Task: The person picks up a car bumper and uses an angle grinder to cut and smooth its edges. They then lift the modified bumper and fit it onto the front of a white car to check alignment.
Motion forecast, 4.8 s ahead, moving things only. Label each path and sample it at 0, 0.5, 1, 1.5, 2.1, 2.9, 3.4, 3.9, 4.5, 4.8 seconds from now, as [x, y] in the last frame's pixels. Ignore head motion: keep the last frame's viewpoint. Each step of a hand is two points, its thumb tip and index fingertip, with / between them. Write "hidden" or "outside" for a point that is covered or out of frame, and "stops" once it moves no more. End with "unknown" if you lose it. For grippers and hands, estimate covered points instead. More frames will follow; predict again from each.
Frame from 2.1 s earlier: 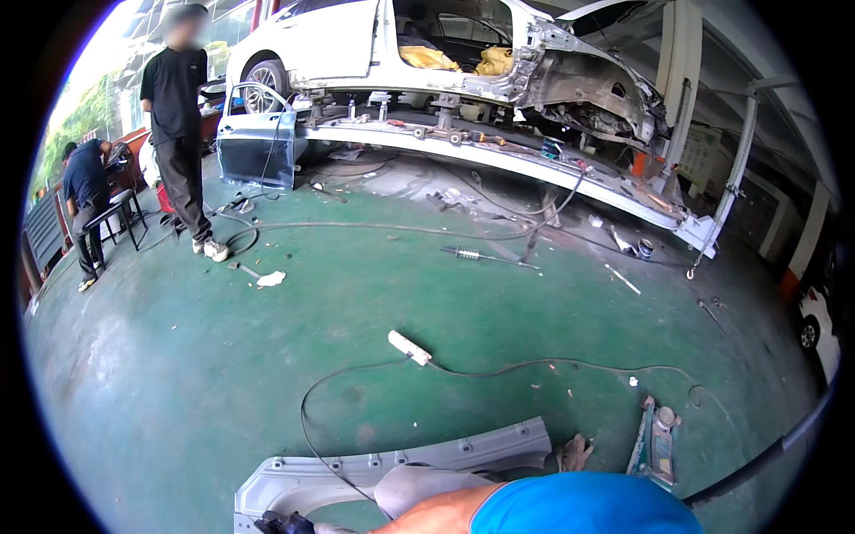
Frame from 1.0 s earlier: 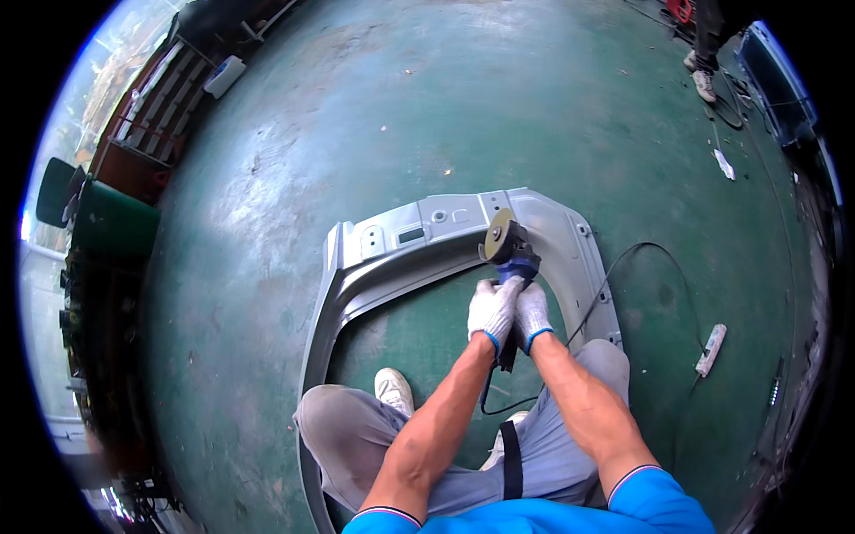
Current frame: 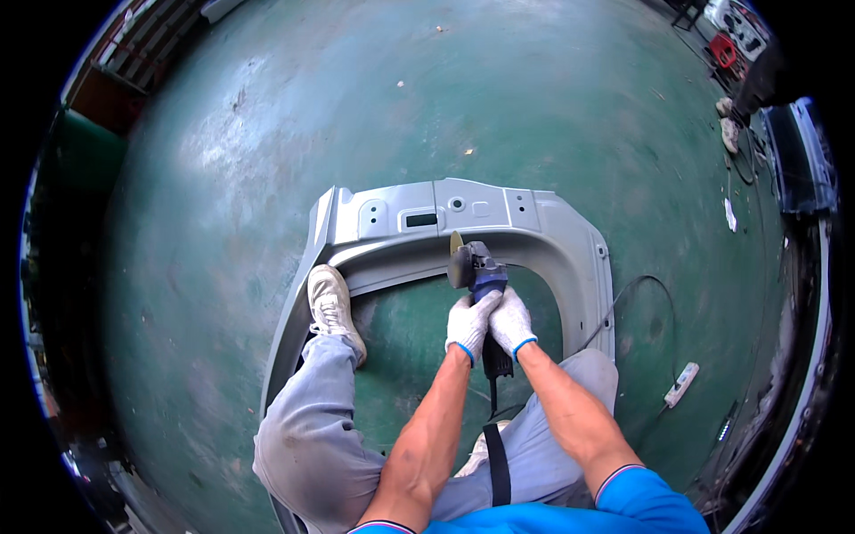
blue angle grinder: [486, 280] [479, 278] [478, 274] [476, 273] [469, 273] [465, 277] stops
left hand: [497, 293]/[491, 293] [488, 284]/[483, 288] [485, 283]/[480, 285] [482, 282]/[480, 285] [476, 285]/[474, 283] [471, 287]/[468, 283] stops
right hand: [485, 300]/[496, 296] [480, 294]/[493, 292] [478, 293]/[491, 292] [476, 293]/[489, 291] [468, 294]/[484, 293] [464, 296]/[480, 295] stops

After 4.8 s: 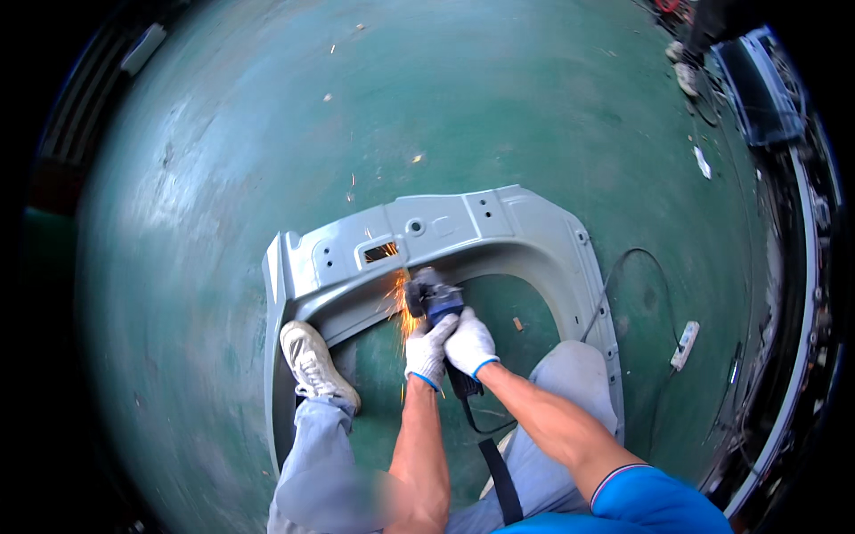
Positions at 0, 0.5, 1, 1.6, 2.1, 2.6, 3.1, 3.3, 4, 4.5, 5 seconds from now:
blue angle grinder: [444, 306] [478, 293] [488, 286] [517, 256] [501, 328] [469, 327] [465, 327] [460, 322] [460, 317] stops
left hand: [453, 315]/[447, 310] [466, 320]/[451, 318] [270, 339]/[239, 317] [302, 347]/[269, 324] [288, 353]/[274, 337] stops
right hand: [448, 325]/[462, 319] [463, 320]/[483, 301] [469, 315]/[486, 290] [498, 285]/[515, 269] [479, 353]/[498, 329] [458, 352]/[477, 328] [455, 353]/[473, 330] [451, 349]/[469, 326] [449, 345]/[468, 323] stops

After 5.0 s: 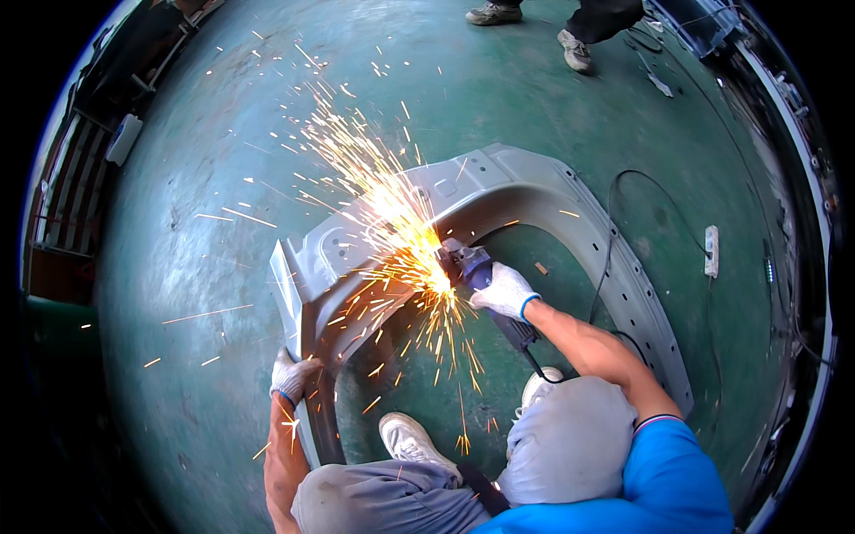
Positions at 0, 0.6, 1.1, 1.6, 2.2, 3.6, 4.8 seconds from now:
blue angle grinder: [478, 275] [474, 273] [481, 290] [489, 290] [482, 281] [475, 274] [473, 273]
right hand: [478, 302]/[490, 280] [475, 301]/[485, 283] [484, 316]/[493, 298] [488, 316]/[501, 294] [481, 309]/[493, 287] stops

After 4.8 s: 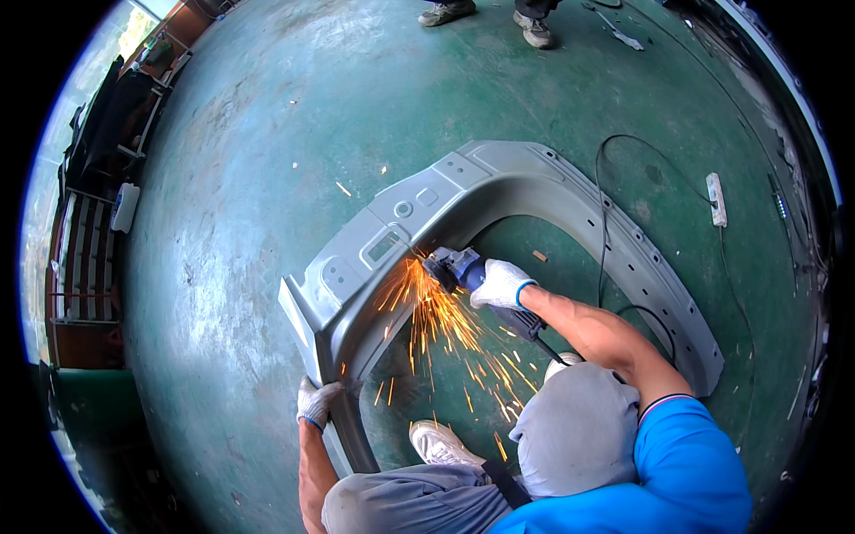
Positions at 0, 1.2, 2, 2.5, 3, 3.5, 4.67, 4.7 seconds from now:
blue angle grinder: [470, 275] [468, 271] [469, 273] [493, 280] [481, 286] [477, 285] stops
right hand: [478, 303]/[489, 283] [474, 302]/[487, 283] [478, 301]/[489, 287] [497, 308]/[505, 291] [488, 313]/[497, 291] [484, 314]/[495, 288] stops

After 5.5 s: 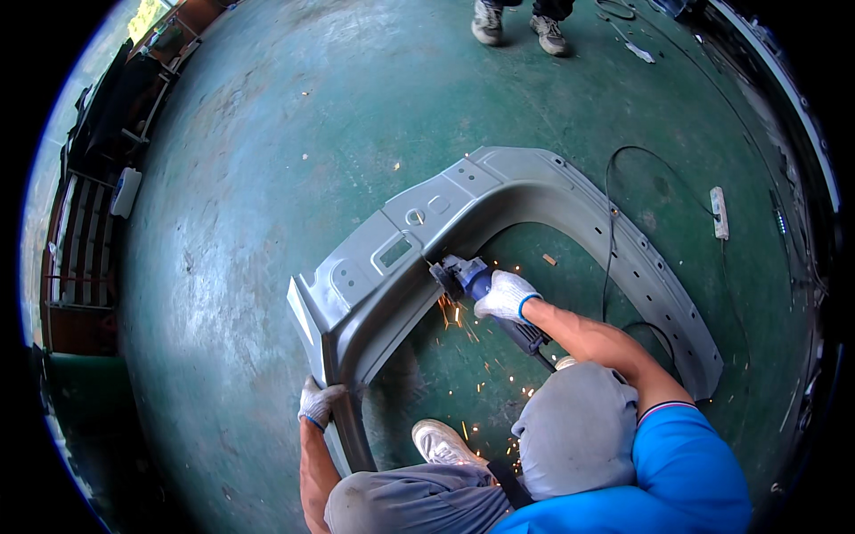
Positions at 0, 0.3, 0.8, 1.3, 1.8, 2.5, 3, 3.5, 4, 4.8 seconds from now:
blue angle grinder: [477, 283] [476, 283] [509, 293] [525, 284] [528, 286] [554, 284] [531, 233] [512, 243] [602, 238] [683, 326]
left hand: [343, 386]/[331, 378] [344, 387]/[331, 377] [328, 394]/[315, 385] [307, 374]/[289, 366] [393, 336]/[386, 323] [394, 272]/[387, 264] [516, 338]/[528, 284] [492, 345]/[513, 314] [487, 290]/[496, 249] [610, 391]/[640, 379]
right hand: [485, 312]/[495, 298] [484, 312]/[495, 298] [510, 324]/[518, 307] [518, 313]/[524, 295] [522, 312]/[526, 295] [543, 304]/[548, 289] [515, 241]/[521, 247] [491, 255]/[493, 262] [571, 244]/[577, 246] [652, 321]/[643, 327]

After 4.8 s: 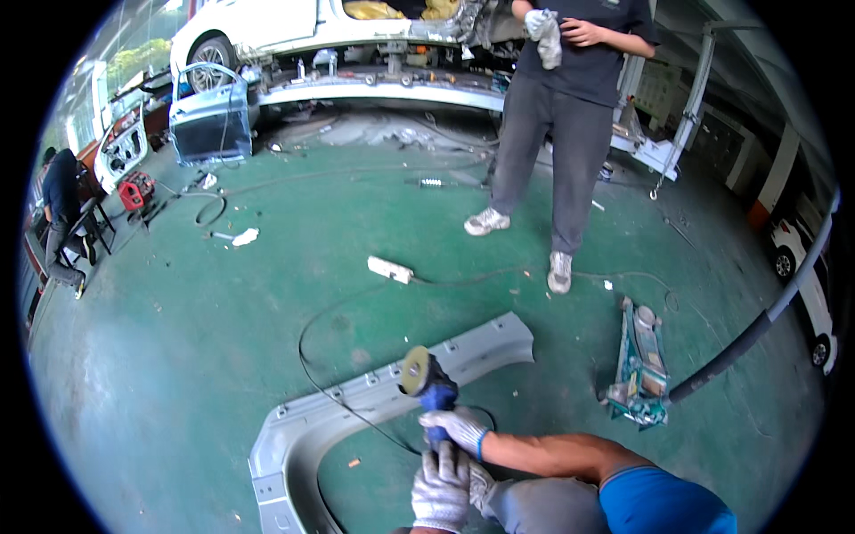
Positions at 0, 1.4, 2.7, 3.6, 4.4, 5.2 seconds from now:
blue angle grinder: [436, 398] [492, 372] [554, 388] [565, 395] stops
large curved gray car panel: [301, 430] [301, 430] [301, 430] [301, 430] [299, 435] [169, 426]
black power cord: [301, 347] [301, 347] [300, 369] [340, 325] [435, 334] [454, 332]
left hand: [460, 476]/[460, 451] [495, 446]/[482, 409] [416, 437]/[395, 425] [429, 403]/[424, 391] [376, 389]/[358, 391] [206, 373]/[177, 385]
right hand: [423, 418]/[427, 424] [481, 378]/[481, 383] [540, 398]/[556, 397] [536, 421]/[550, 398] [546, 374]/[545, 374] [466, 400]/[469, 398]

